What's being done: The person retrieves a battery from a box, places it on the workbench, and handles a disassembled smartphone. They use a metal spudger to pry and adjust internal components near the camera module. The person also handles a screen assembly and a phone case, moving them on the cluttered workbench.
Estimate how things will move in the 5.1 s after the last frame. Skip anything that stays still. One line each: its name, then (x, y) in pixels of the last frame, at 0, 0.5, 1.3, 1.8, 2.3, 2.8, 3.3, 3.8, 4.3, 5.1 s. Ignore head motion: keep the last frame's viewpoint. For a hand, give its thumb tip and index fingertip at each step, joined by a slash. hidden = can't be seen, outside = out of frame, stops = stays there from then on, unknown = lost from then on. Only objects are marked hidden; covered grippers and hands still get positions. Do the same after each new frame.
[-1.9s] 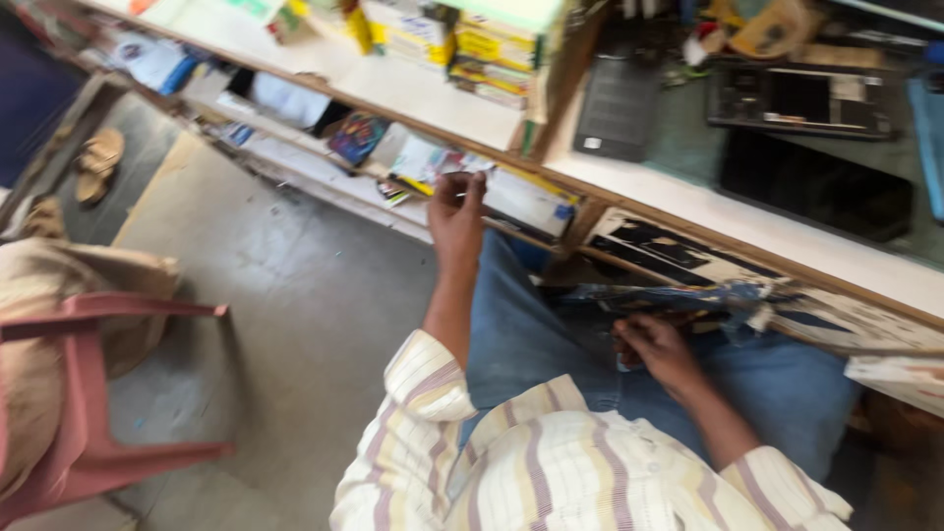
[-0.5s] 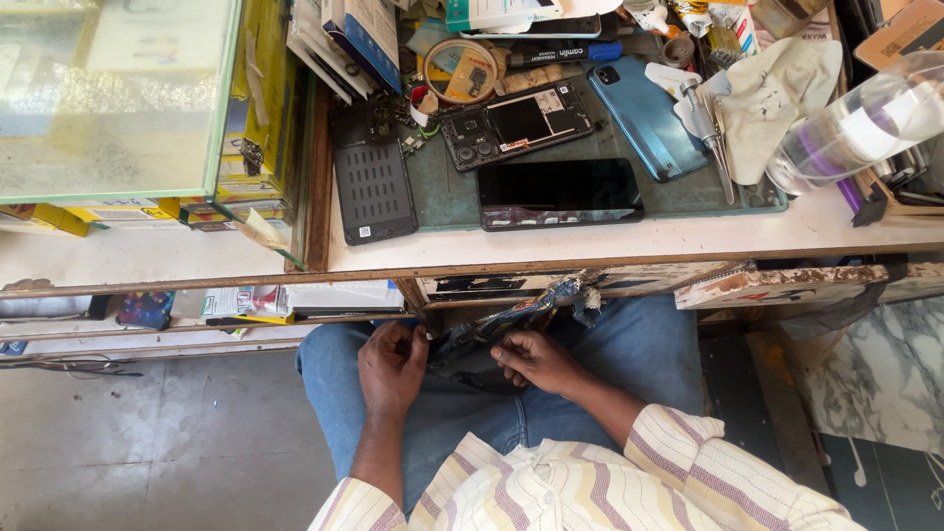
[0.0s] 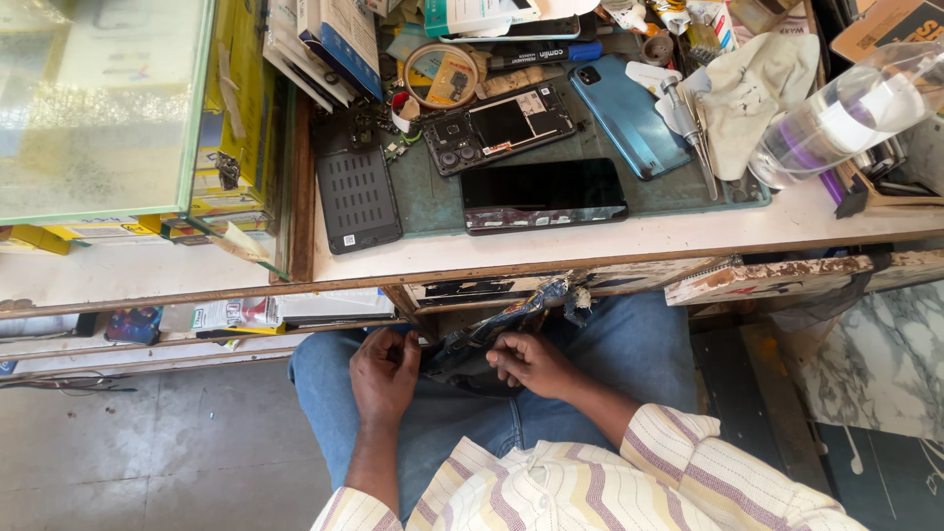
stack of blue, yellow and grey boxes: hidden hidden hidden hidden (1, 257) outside outside outside outside outside
left hand: (413, 333)/(401, 353) (378, 331)/(374, 352) (138, 268)/(44, 274) (66, 208)/outside (66, 264)/outside (22, 289)/outside outside outside outside (97, 149)/(63, 132)
right hand: (490, 358)/(497, 366) (485, 361)/(491, 368) (473, 376)/(477, 383) (473, 376)/(478, 384) (470, 375)/(478, 383) (477, 372)/(484, 379) (461, 374)/(468, 380) (456, 383)/(462, 389) (452, 384)/(458, 390) (445, 358)/(452, 365)

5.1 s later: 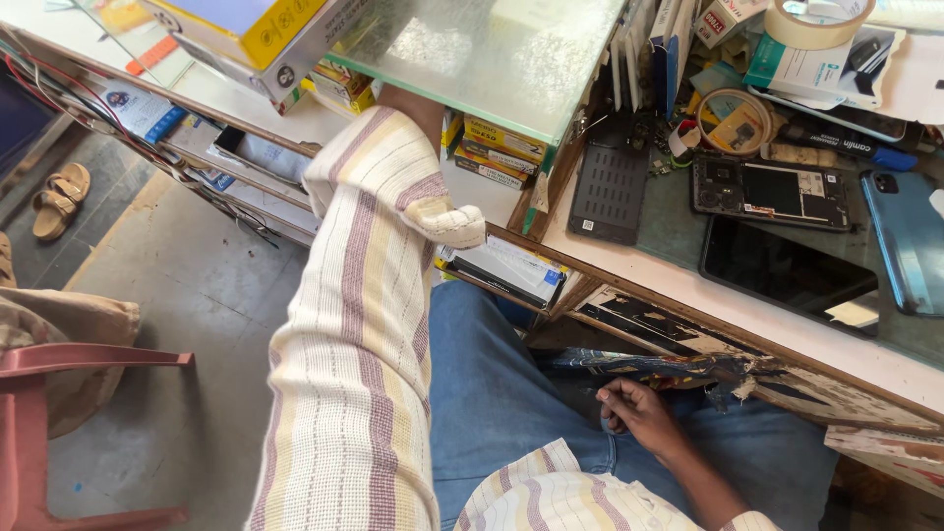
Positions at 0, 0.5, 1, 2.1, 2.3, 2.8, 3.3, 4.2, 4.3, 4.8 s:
yellow and white screen protector box: hidden hidden hidden (300, 220) (387, 336) (535, 409) (546, 423) (404, 271) (306, 141) (424, 54)
white protective sleeve: hidden hidden hidden hidden hidden hidden hidden (929, 433) (881, 447) (777, 431)
left hand: (467, 82)/(447, 58) (491, 58)/(470, 31) (503, 47)/(477, 14) (397, 327)/(234, 308) (501, 432)/(379, 371) (613, 497)/(599, 425) (622, 520)/(623, 435) (660, 493)/(468, 347) (651, 409)/(301, 259) (565, 227)/(402, 212)
right hand: (592, 386)/(592, 395) (601, 385)/(600, 394) (606, 381)/(605, 390) (616, 420)/(614, 423) (619, 417)/(618, 414) (640, 498)/(637, 463) (651, 475)/(656, 447) outside outside (901, 485)/(910, 464)

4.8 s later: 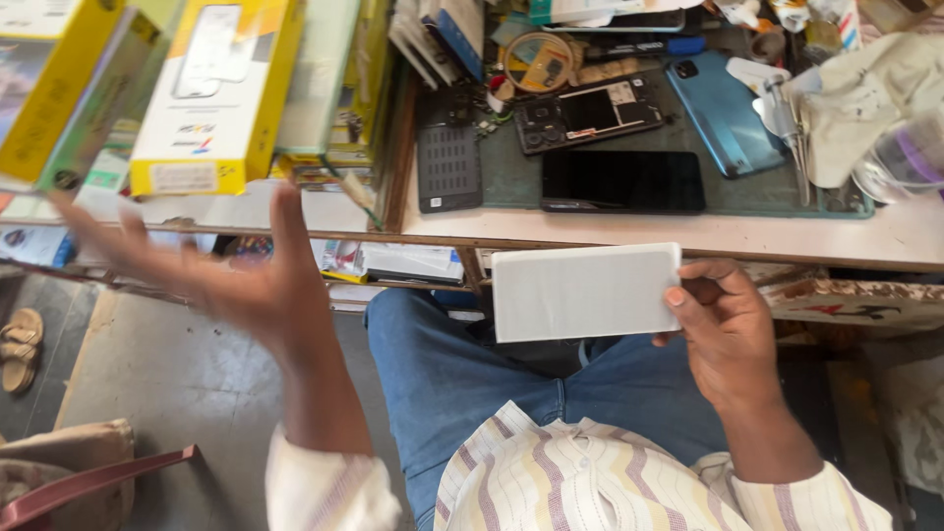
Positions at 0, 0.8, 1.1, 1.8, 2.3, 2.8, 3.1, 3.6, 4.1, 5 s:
white protective sleeve: (586, 292) (532, 323) (462, 310) (495, 328) (531, 298) (539, 295) (534, 305) (464, 238) (512, 239) (645, 267)
dark screen protector with gold lettering: hidden (618, 279) (611, 269) (572, 274) (583, 83) (563, 154) (594, 118) (478, 215) (498, 213) (587, 111)
left hand: (284, 190)/(100, 222) (476, 357)/(467, 346) (397, 334)/(389, 326) (545, 263)/(554, 251) (605, 204)/(601, 169) (604, 216)/(604, 161) (592, 219)/(596, 192) (344, 233)/(416, 232) (463, 263)/(471, 262) (617, 228)/(604, 175)
right hand: (676, 295)/(681, 277) (613, 307)/(608, 301) (701, 258)/(690, 261) (559, 283)/(557, 242) (649, 82)/(630, 62) (647, 150)/(617, 134) (659, 127)/(649, 119) (521, 240)/(520, 229) (534, 237)/(530, 223) (643, 113)/(625, 104)

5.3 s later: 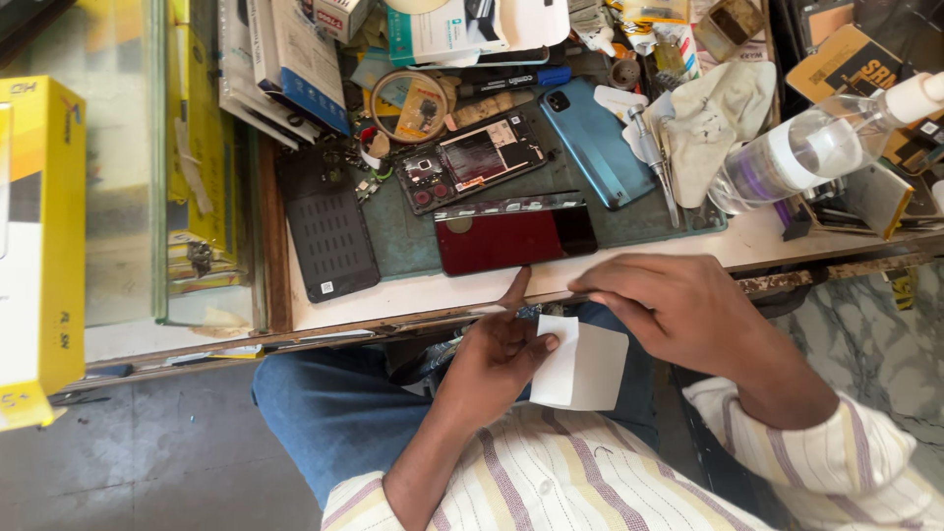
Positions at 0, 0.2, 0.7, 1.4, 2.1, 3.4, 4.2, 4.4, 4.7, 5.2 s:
white protective sleeve: (578, 364) (568, 368) (476, 372) (562, 414) (420, 296) (429, 257) stops
dark screen protector with gold lettering: (538, 301) (586, 309) (499, 337) (580, 227) (511, 225) (522, 200) (516, 196) stops
left hand: (553, 342)/(524, 272) (534, 354)/(541, 325) (458, 360)/(456, 349) (545, 402)/(535, 389) (455, 278)/(423, 241) (466, 233)/(447, 215) (460, 232)/(441, 211) (461, 233)/(441, 211) (462, 236)/(441, 215) (460, 228)/(440, 202)
right hand: (601, 299)/(586, 286) (622, 326)/(623, 308) (534, 376)/(550, 373) (612, 251)/(618, 227) (543, 262)/(534, 228) (596, 210)/(600, 182) (593, 204)/(594, 182) stops

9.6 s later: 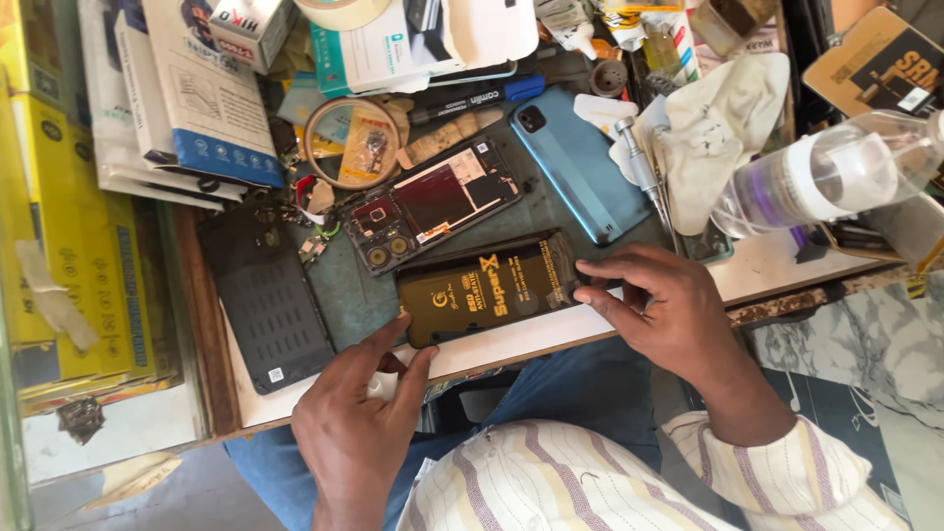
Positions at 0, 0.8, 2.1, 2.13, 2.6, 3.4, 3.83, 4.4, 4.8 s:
dark screen protector with gold lettering: (488, 292) (492, 302) (498, 312) stops
right hand: (580, 298)/(581, 266) (587, 308)/(589, 271) (592, 319)/(593, 286) stops

